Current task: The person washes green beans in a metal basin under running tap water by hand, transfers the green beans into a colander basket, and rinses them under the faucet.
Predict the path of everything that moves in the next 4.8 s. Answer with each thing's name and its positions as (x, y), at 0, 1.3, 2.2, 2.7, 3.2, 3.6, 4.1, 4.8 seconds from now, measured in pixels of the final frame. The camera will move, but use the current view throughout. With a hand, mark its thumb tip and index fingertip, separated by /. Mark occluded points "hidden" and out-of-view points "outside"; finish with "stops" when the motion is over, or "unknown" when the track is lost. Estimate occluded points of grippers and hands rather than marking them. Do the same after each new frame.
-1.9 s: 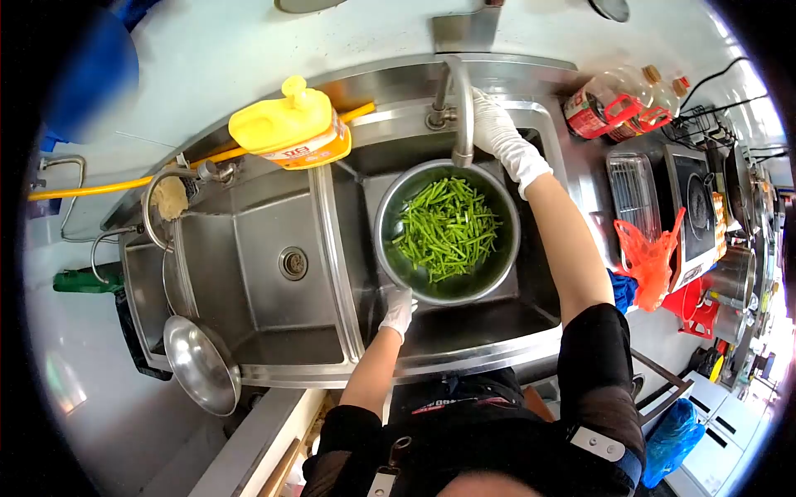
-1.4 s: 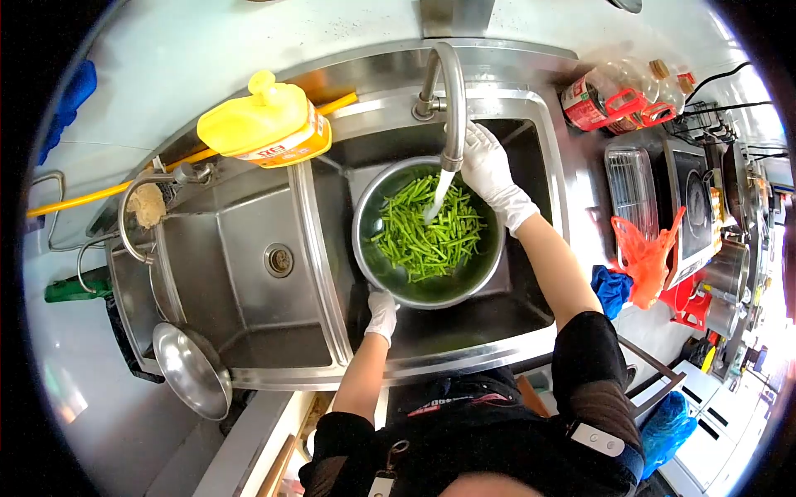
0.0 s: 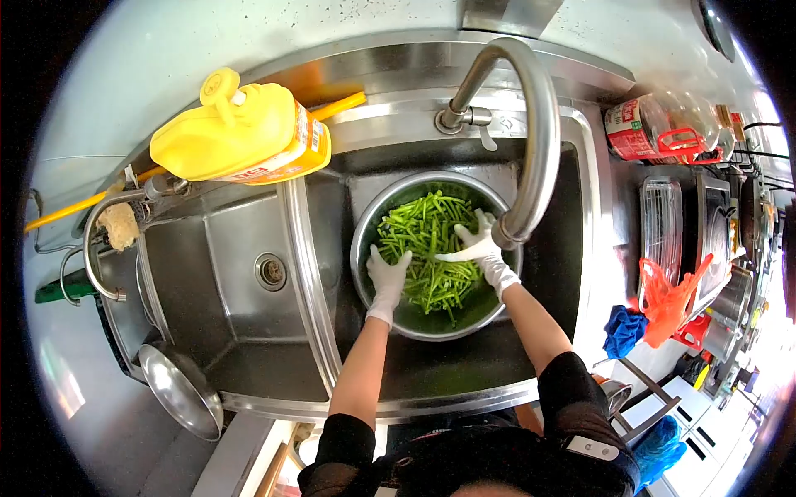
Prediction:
cut green beans: (432, 248) (432, 260) (427, 246) (426, 264) stops
stray green bean pieces: hidden hidden (497, 185) (497, 185) (497, 185) (512, 165) (519, 170) (469, 244)
left hand: (409, 255)/(369, 246) (425, 284)/(390, 257) (423, 264)/(399, 249) (401, 293)/(386, 275) (402, 302)/(383, 283) (402, 301)/(385, 284) (391, 314)/(355, 309) (403, 299)/(372, 283)
right hand: (453, 234)/(474, 214) (457, 257)/(475, 238) (432, 256)/(452, 226) (500, 215)/(508, 206) (496, 204)/(486, 186) (506, 177)/(507, 174) (513, 178)/(520, 170) (454, 254)/(472, 238)

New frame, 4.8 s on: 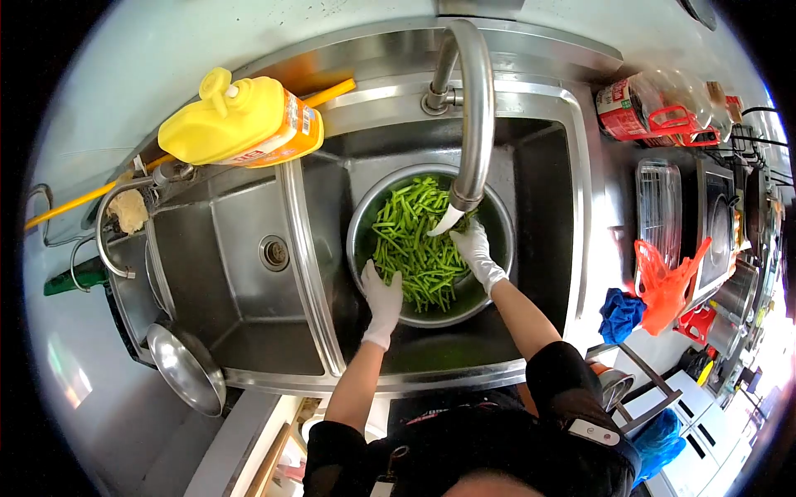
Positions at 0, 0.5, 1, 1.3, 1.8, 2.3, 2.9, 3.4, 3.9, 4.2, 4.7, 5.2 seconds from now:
cut green beans: (419, 244) (421, 229) (422, 232) (423, 239) (421, 231) (426, 237) (425, 236) (426, 228) (422, 228) (427, 234) (425, 234) (425, 241)
left hand: (398, 276)/(368, 260) (421, 251)/(409, 234) (419, 214)/(404, 197) (428, 281)/(419, 241) (420, 251)/(410, 238) (412, 245)/(383, 251) (396, 257)/(386, 268) (421, 282)/(401, 251) (425, 264)/(411, 244) (393, 241)/(373, 235) (425, 217)/(415, 204) (405, 250)/(376, 252)
right hand: (450, 233)/(468, 218) (429, 240)/(437, 221) (423, 200)/(428, 190) (437, 258)/(433, 237) (426, 244)/(429, 233) (446, 228)/(466, 213) (467, 235)/(482, 241) (457, 246)/(466, 231) (441, 254)/(448, 233) (469, 217)/(485, 211) (432, 222)/(431, 212) (458, 235)/(472, 232)

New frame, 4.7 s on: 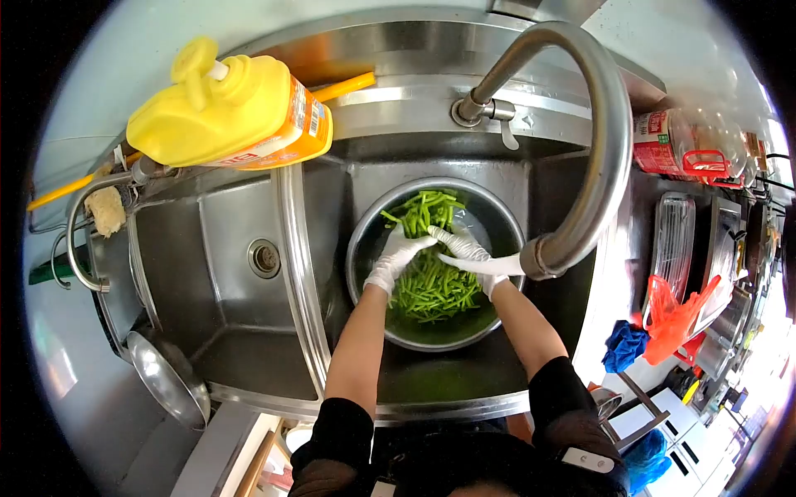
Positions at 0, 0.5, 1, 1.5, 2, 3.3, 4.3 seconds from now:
left hand: (435, 237)/(424, 219) (411, 270)/(377, 268) (426, 294)/(404, 251) (412, 289)/(403, 253) (403, 297)/(385, 277) (388, 306)/(390, 311) (429, 445)/(429, 407)
right hand: (439, 239)/(437, 227) (467, 256)/(479, 251) (467, 250)/(473, 233) (452, 272)/(449, 241) (441, 327)/(415, 309) (454, 233)/(455, 249) (482, 340)/(466, 330)

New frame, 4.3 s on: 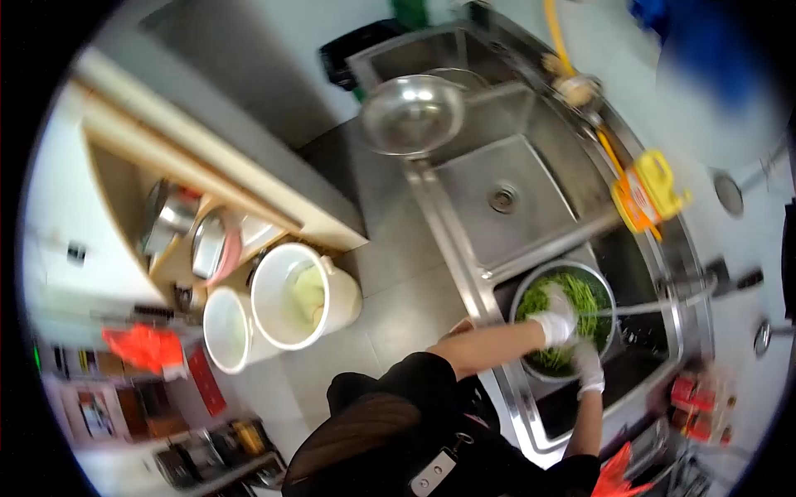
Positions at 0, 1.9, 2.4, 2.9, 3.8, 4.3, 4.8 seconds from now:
blue plastic colander: hidden outside outside outside (602, 405) (573, 302) (508, 157)
left hand: (594, 328)/(597, 320) (538, 408)/(549, 395) outside outside outside outside (380, 171)/(390, 191)
right hand: (593, 346)/(593, 335) outside outside outside (530, 464)/(552, 457) (569, 393)/(572, 378) (540, 236)/(539, 230)

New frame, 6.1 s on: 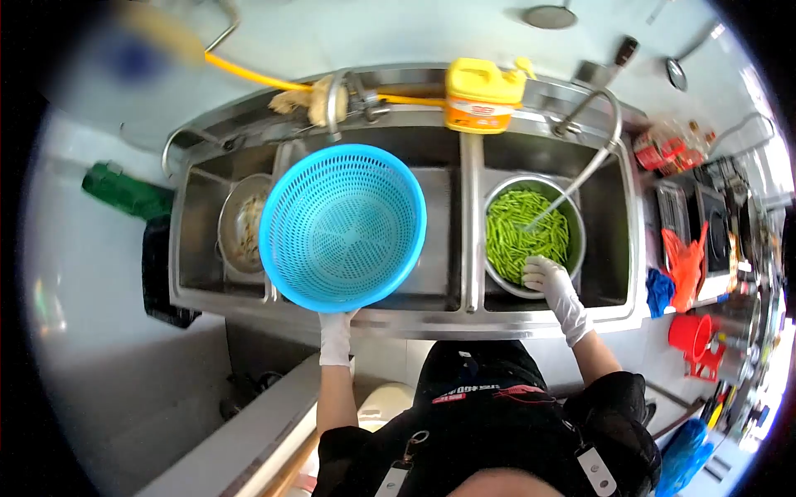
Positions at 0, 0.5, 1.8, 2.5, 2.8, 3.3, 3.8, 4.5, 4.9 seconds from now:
blue plastic colander: (343, 227) (385, 207) (389, 218) stops
left hand: (333, 285)/(336, 279) (392, 250)/(395, 249) (518, 240)/(487, 224) (513, 236)/(502, 233) (516, 239)/(508, 217) (522, 227)/(513, 205) (520, 255)/(513, 228) (515, 253)/(514, 226) (511, 247)/(515, 226)
right hand: (538, 257)/(526, 262) (567, 281)/(554, 285) (557, 213)/(560, 200) (533, 231)/(531, 222) (523, 228)/(522, 207) (536, 217)/(539, 205) (540, 249)/(541, 225) (548, 236)/(550, 216) (546, 231)/(548, 220)

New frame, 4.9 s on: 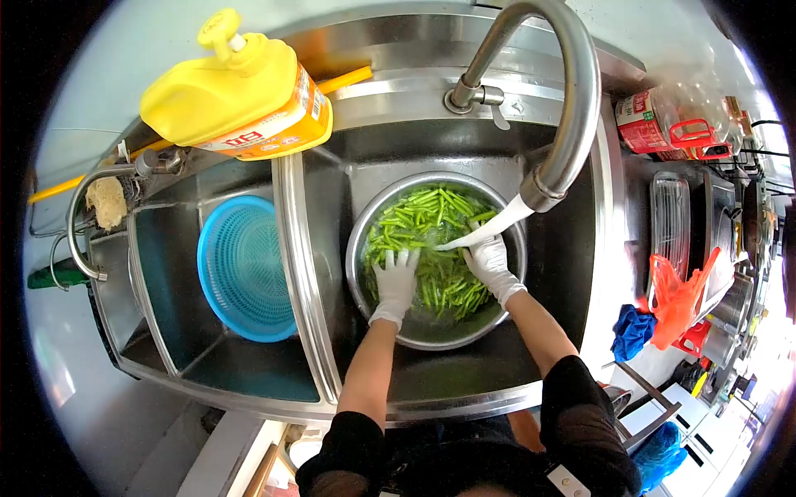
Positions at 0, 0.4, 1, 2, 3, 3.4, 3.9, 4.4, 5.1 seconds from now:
cut green beans: (434, 250) (433, 253) (433, 254) (434, 242) (442, 261) (431, 246) (433, 254) (444, 269) (447, 285)
left hand: (411, 278)/(416, 249) (423, 292)/(428, 260) (424, 306)/(405, 250) (424, 280)/(404, 253) (427, 272)/(389, 230) (418, 273)/(395, 241) (448, 286)/(419, 248) (462, 310)/(421, 266) (466, 322)/(417, 273)
right hand: (464, 252)/(467, 233) (450, 273)/(452, 254) (458, 273)/(474, 230) (449, 273)/(456, 240) (482, 205)/(488, 186) (458, 260)/(469, 229) (444, 263)/(447, 248) (464, 278)/(468, 249) (469, 282)/(475, 249)

